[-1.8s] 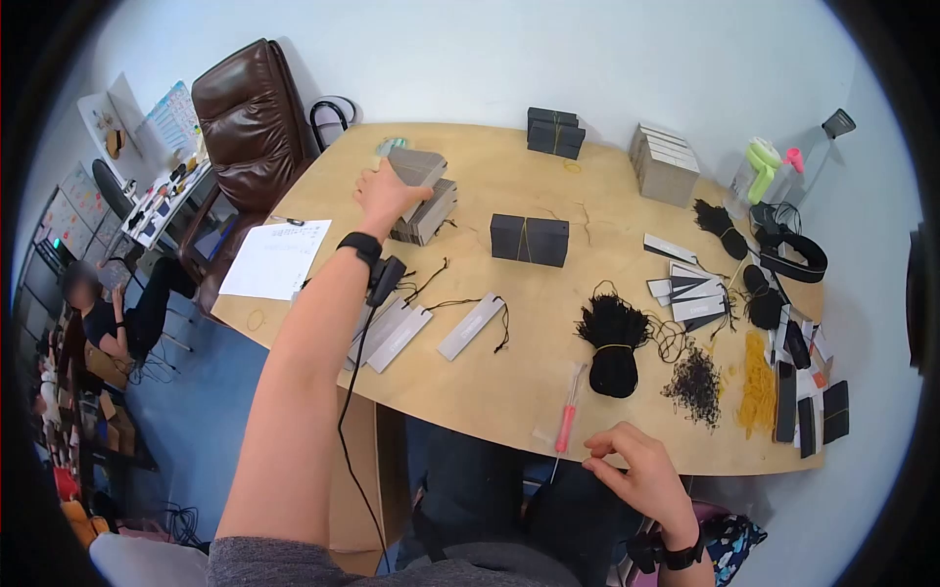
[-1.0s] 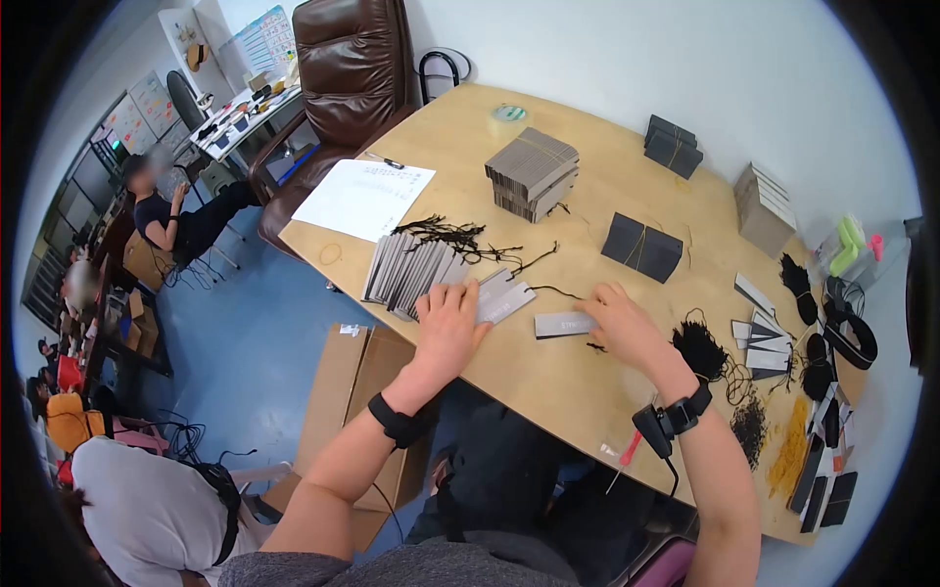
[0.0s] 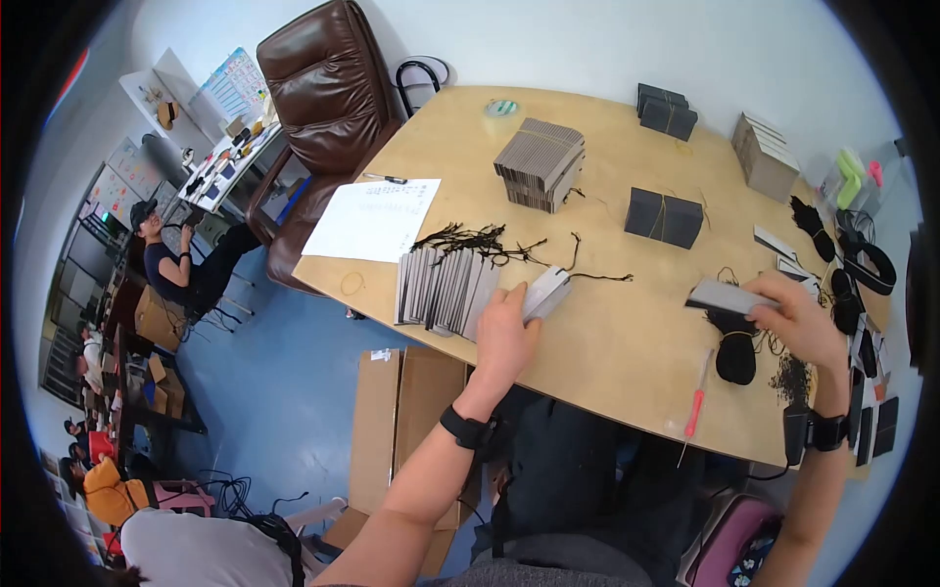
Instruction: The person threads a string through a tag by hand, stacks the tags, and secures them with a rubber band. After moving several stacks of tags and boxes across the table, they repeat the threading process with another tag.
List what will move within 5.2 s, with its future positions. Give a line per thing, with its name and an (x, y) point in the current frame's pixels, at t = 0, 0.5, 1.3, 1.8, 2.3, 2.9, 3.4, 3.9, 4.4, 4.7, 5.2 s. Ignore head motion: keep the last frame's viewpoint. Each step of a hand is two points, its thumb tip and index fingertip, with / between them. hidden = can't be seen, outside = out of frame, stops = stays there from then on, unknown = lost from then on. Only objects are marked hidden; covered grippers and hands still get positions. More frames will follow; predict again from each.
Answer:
small bunch of strung grey tags: (540, 296) (550, 318) (589, 295) (527, 331) (485, 321) hidden hidden hidden hidden hidden hidden
stack of grey tags with black strings: (445, 289) (445, 289) (445, 289) (445, 289) (461, 284) (531, 249) (616, 317) (657, 302) (612, 333) (596, 338) (598, 333)
left hand: (537, 322)/(520, 283) (532, 304)/(524, 292) (579, 316)/(585, 282) (439, 294)/(404, 278) (484, 298)/(420, 275) (527, 301)/(504, 228) (599, 369)/(609, 292) (635, 350)/(642, 265) (591, 379)/(594, 301) (582, 394)/(567, 305) (580, 383)/(576, 309)
right hand: (754, 317)/(743, 299) (586, 323)/(575, 318) (660, 296)/(637, 263) (569, 318)/(547, 310) (516, 294)/(493, 277) (649, 293)/(641, 227) (654, 307)/(656, 266) (731, 252)/(731, 248) (682, 324)/(696, 258) (594, 381)/(595, 303) (642, 386)/(638, 370)

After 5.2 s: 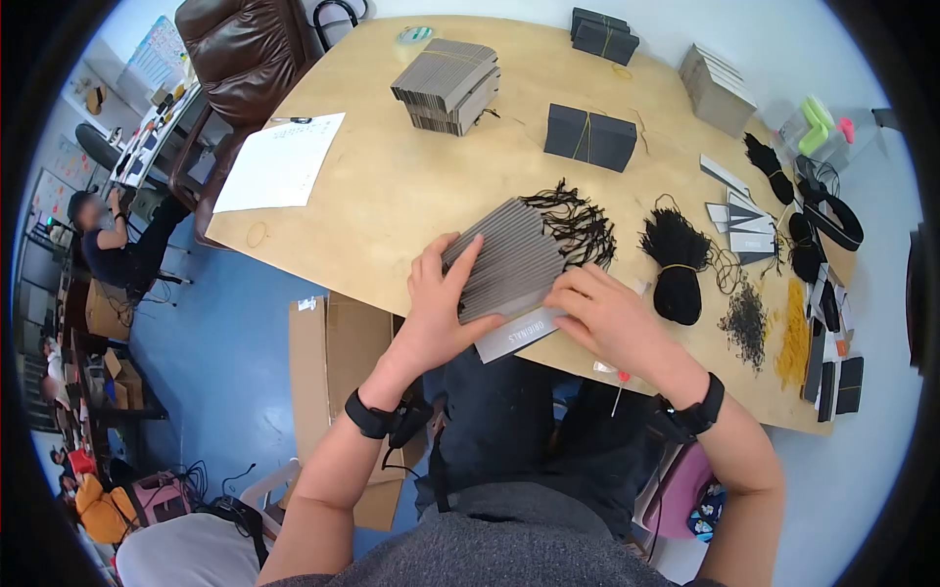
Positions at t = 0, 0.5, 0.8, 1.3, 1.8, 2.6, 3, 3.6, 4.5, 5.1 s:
left hand: (492, 321)/(478, 238) (500, 327)/(487, 241) (492, 315)/(466, 235) (498, 313)/(465, 240) (508, 315)/(466, 243) stops
right hand: (563, 325)/(555, 306) (558, 308)/(561, 286) (535, 216)/(543, 166) (487, 283)/(499, 209) (484, 277)/(488, 195) (569, 314)/(569, 247) (558, 347)/(565, 276) (546, 333)/(569, 282) (520, 310)/(542, 236) (514, 295)/(534, 235)

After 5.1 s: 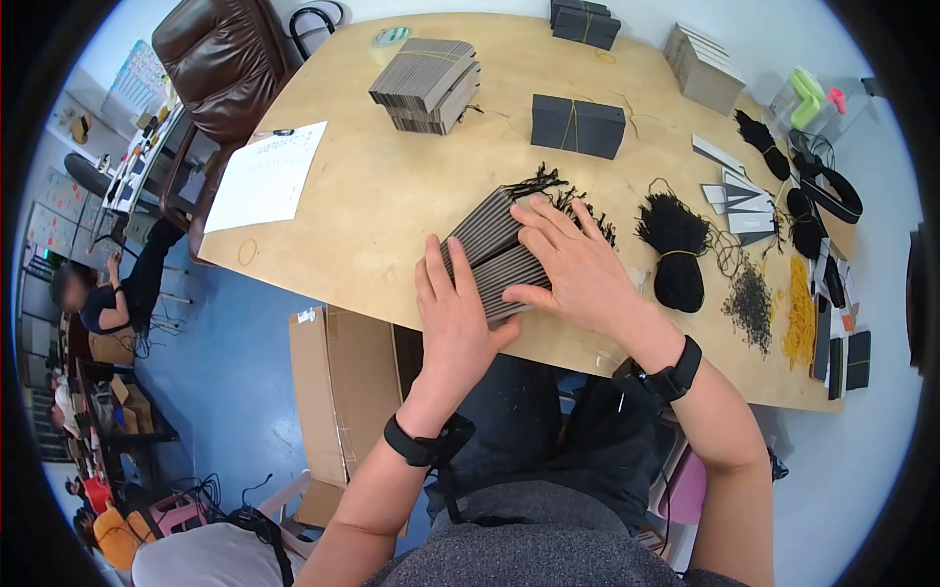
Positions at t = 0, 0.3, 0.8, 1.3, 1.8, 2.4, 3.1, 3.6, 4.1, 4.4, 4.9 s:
stack of grey tags with black strings: (496, 255) (496, 255) (495, 254) (502, 254) (454, 243) (128, 380) (239, 456) (408, 458) (461, 454) (462, 460) (460, 466)
yellow rubber band: hidden hidden hidden hidden hidden hidden hidden hidden hidden (802, 295) (807, 277)

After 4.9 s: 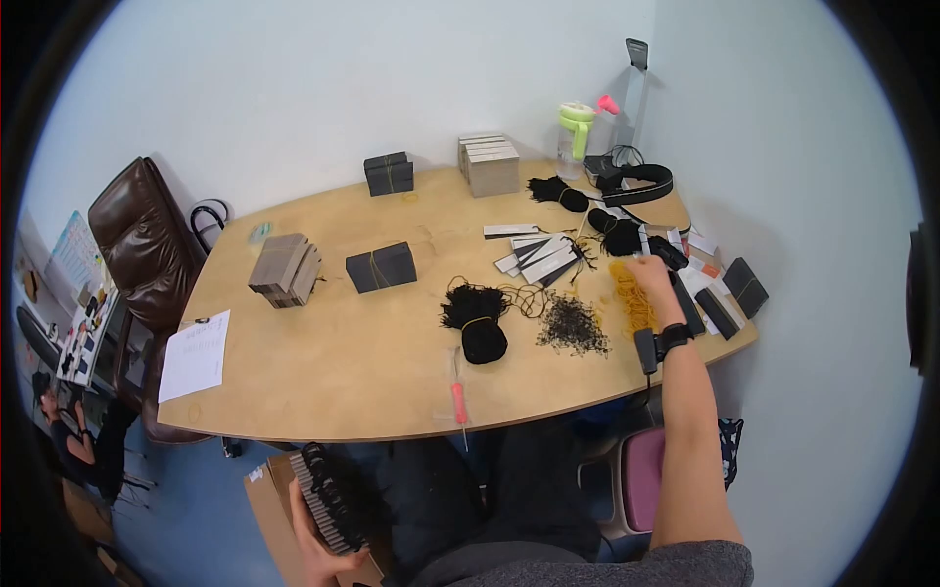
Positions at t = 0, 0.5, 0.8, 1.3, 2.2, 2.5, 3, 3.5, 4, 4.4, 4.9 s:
stack of grey tags with black strings: (335, 499) (343, 529) (273, 555) (230, 514) (239, 555) (201, 565) (207, 567) (226, 573) (243, 570) (244, 569) (220, 560)
yellow rubber band: (627, 269) hidden hidden hidden hidden (201, 562) (213, 566) (241, 578) (263, 575) (264, 571) (230, 559)
left hand: (364, 551)/(297, 470) outside/(339, 470) outside/(273, 514) (257, 556)/(218, 491) outside/(245, 528) outside/(193, 531) outside/(202, 533) outside/(222, 537) outside/(221, 544) outside/(221, 544) outside/(214, 525)
right hand: (626, 267)/(629, 273) (354, 426)/(368, 429) (296, 483)/(312, 483) (218, 566)/(223, 562) (266, 546)/(200, 518) (231, 496)/(216, 480) (263, 574)/(233, 565) (206, 530)/(209, 532) (212, 528)/(213, 524) (214, 530)/(218, 528) (241, 532)/(228, 521)

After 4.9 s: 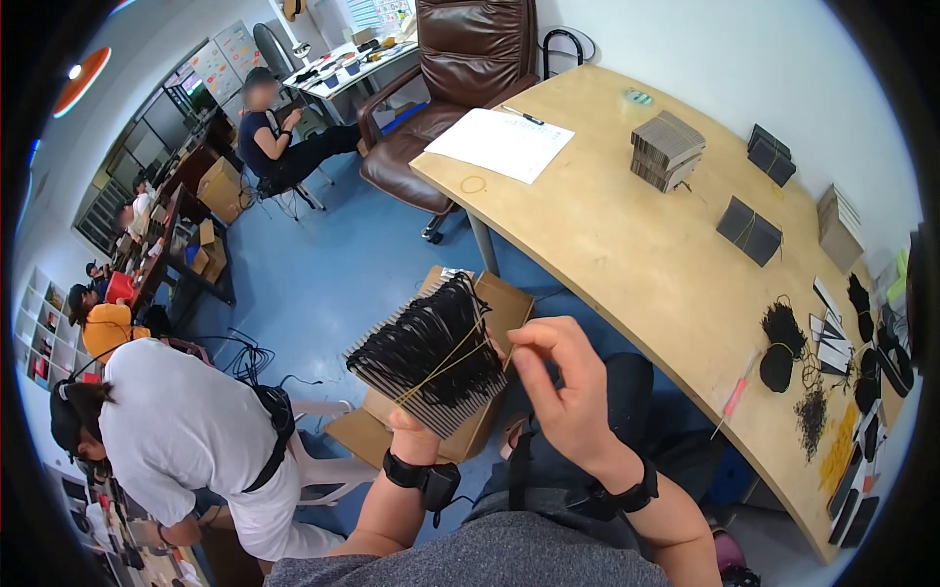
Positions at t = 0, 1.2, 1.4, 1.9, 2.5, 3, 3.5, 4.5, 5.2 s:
stack of grey tags with black strings: (429, 357) (430, 360) (430, 362) (424, 371) (447, 375) (451, 355) (447, 344) (469, 333) (475, 332)
yellow rubber band: (445, 365) (443, 375) (445, 377) (431, 384) (464, 398) (465, 369) (467, 364) (490, 348) (495, 349)
left hand: (396, 422)/(451, 312) (398, 426)/(425, 319) (398, 425)/(443, 328) (379, 416)/(474, 332) (388, 431)/(482, 336) (390, 433)/(483, 309) (408, 422)/(492, 302) (450, 397)/(477, 302) (469, 401)/(482, 305)
right hand: (516, 357)/(517, 335) (492, 325)/(489, 330) (494, 328)/(488, 330) (494, 339)/(485, 334) (525, 348)/(535, 345) (539, 364)/(541, 336) (516, 376)/(526, 368) (536, 353)/(541, 343) (542, 328)/(543, 326)

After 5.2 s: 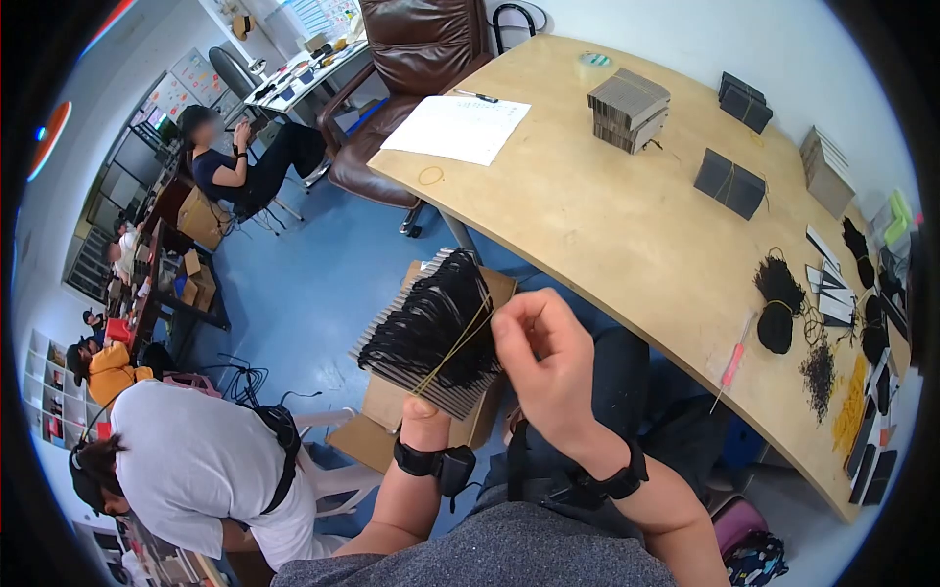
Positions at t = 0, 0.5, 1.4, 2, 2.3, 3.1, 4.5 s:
stack of grey tags with black strings: (430, 335) (429, 343) (429, 335) (422, 330) (417, 330) (459, 305) (622, 234)
yellow rubber band: (454, 349) (448, 360) (447, 344) (433, 336) (429, 336) (479, 314) hidden
left hand: (430, 408)/(438, 304) (415, 412)/(427, 303) (406, 410)/(432, 300) (411, 407)/(444, 283) (400, 405)/(445, 278) (453, 374)/(476, 296) (633, 283)/(592, 202)
right hand: (493, 325)/(494, 322) (488, 308)/(492, 305) (489, 310)/(498, 309) (505, 329)/(506, 307) (503, 355)/(509, 337) (496, 375)/(478, 348) (719, 243)/(734, 181)

